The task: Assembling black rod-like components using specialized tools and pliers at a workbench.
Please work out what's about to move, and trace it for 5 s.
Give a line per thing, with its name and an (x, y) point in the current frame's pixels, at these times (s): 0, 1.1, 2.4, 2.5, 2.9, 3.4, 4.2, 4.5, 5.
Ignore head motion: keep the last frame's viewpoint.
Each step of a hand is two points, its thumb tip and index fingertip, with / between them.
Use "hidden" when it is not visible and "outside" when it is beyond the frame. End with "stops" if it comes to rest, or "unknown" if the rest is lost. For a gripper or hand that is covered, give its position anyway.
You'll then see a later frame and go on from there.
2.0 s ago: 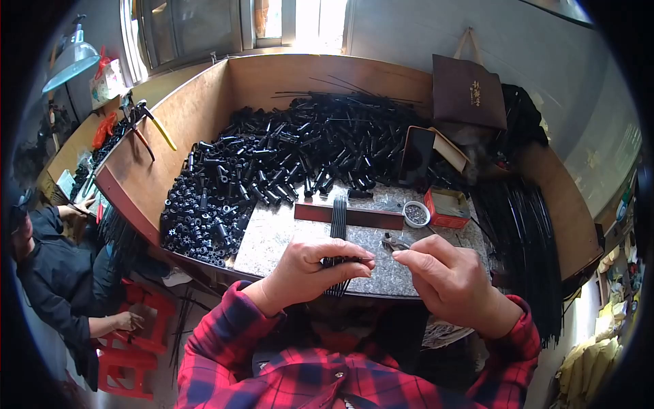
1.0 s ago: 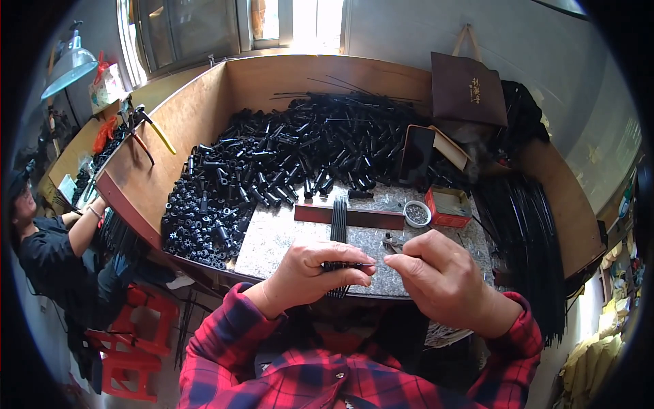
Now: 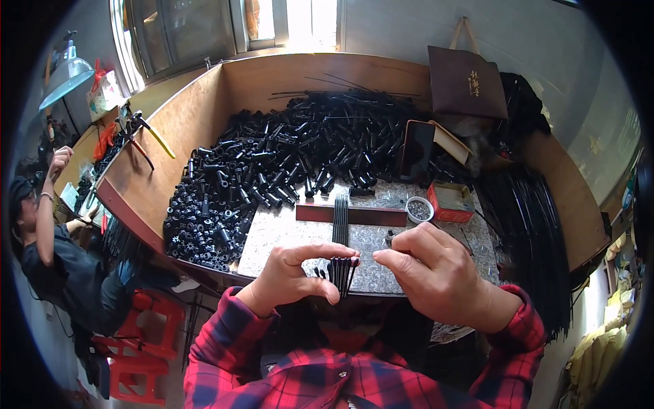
bundle of thin black umbrella ribs: (340, 241) (338, 239) (284, 222) (264, 236) (310, 270) (398, 216) (413, 219) (411, 236) (371, 280)
left hand: (335, 302)/(346, 253) (349, 286)/(358, 264) (308, 225)/(313, 228) (281, 230)/(292, 235) (280, 259)/(294, 257) (344, 333)/(352, 336) (331, 325)/(339, 316) (334, 330)/(343, 322) (322, 296)/(321, 295)
right hand: (398, 260)/(383, 253) (366, 278)/(359, 244) (426, 95)/(420, 73) (377, 266)/(365, 251) (355, 264)/(328, 265) (431, 167)/(410, 185) (395, 215)/(387, 233) (374, 258)/(370, 261) (349, 299)/(350, 298)

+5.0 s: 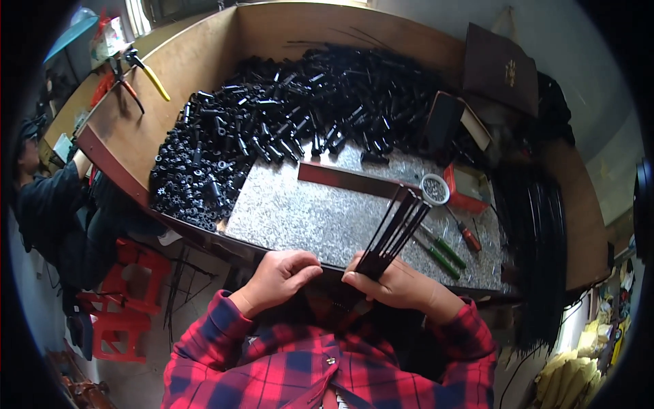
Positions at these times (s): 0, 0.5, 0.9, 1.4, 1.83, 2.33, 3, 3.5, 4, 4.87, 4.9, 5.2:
bundle of thin black umbrella ribs: (376, 261) (390, 254) (365, 274) (362, 282) (384, 336) (361, 299) (357, 290) (357, 288) (356, 284) (348, 291) stops
left hand: (317, 270)/(317, 268) (306, 262)/(308, 259) (296, 268)/(296, 264) (366, 257)/(383, 193) (399, 299)/(428, 273) (360, 304)/(363, 219) (355, 240)/(360, 231) (356, 245)/(356, 213) (230, 168)/(227, 170) (224, 163)/(222, 163) (224, 162)/(222, 163) (237, 165)/(233, 167)
right hand: (349, 279)/(349, 278) (361, 271)/(361, 271) (343, 288)/(346, 284) (335, 297)/(331, 289) (351, 323)/(336, 299) (357, 259)/(351, 262) (360, 257)/(354, 263) (365, 253)/(360, 258) (363, 253)/(357, 259) stops

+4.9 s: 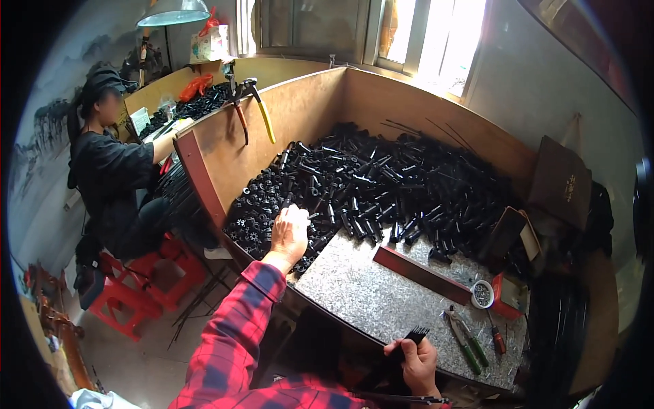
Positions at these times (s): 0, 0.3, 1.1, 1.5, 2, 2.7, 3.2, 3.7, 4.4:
slim black plastic stem piece: hidden hidden hidden hidden hidden hidden (312, 170) (349, 257) (346, 245)
left hand: (308, 220)/(305, 220) (319, 227)/(314, 227) (334, 227)/(334, 218) (319, 202)/(322, 201) (327, 170)/(326, 172) (338, 185)/(335, 187) (332, 175)/(331, 177) (336, 257)/(338, 252) (324, 239)/(326, 223)

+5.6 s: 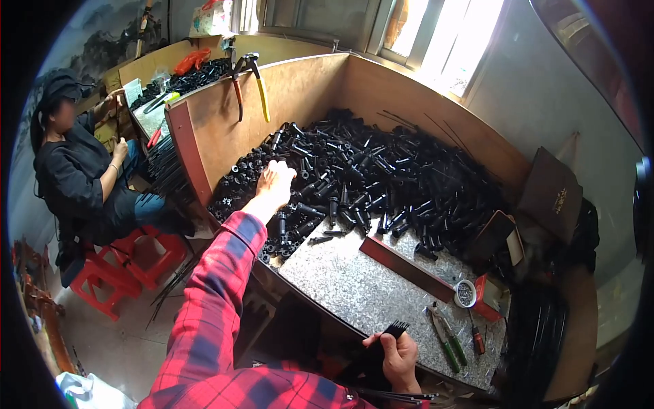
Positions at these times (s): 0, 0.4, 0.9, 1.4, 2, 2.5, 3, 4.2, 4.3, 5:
black plastic notched hub with stem: hidden (286, 163) (345, 261) (376, 322) (370, 319) (367, 306) (367, 290) (378, 298) (365, 294) (372, 305)
left hand: (288, 178)/(292, 178) (291, 164)/(289, 163) (342, 253)/(349, 246) (386, 332)/(390, 316) (384, 323)/(386, 320) (370, 307)/(381, 294) (366, 294)/(375, 283) (375, 302)/(382, 287) (364, 301)/(371, 287) (368, 302)/(378, 288)

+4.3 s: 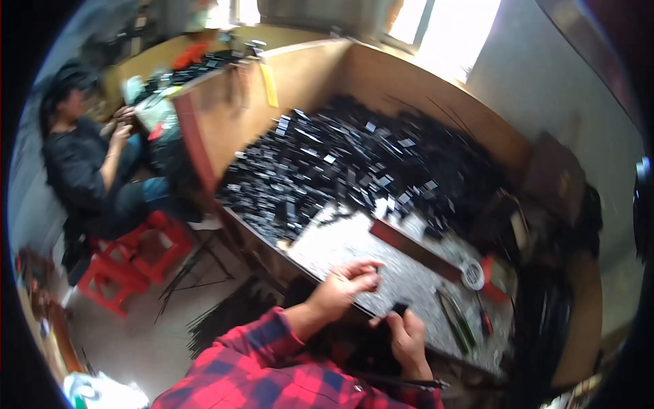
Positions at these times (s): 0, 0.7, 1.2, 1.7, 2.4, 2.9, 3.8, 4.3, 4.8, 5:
black plastic notched hub with stem: (376, 272) (384, 283) (390, 281) (391, 284) (387, 278) stops
right hand: (392, 314)/(382, 322) (387, 313)/(378, 319) (389, 312)/(380, 318) (387, 311)/(377, 318) (388, 312)/(379, 320) (381, 308)/(372, 315) stops

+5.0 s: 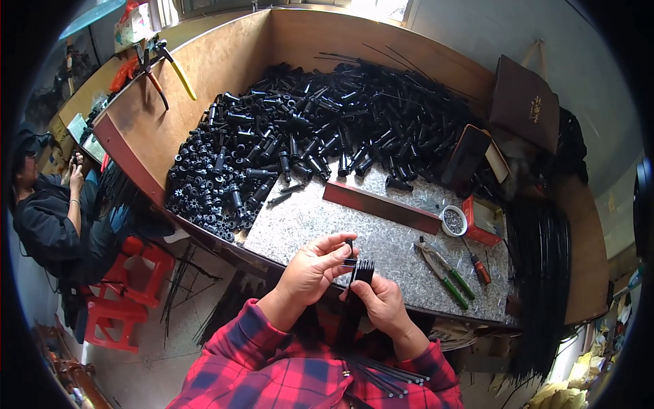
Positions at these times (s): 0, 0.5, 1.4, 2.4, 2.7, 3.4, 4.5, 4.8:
left hand: (346, 250)/(353, 235) (344, 253)/(353, 241) (346, 270)/(352, 254) (346, 272)/(353, 255) (346, 274)/(354, 257) (337, 273)/(349, 259) stops

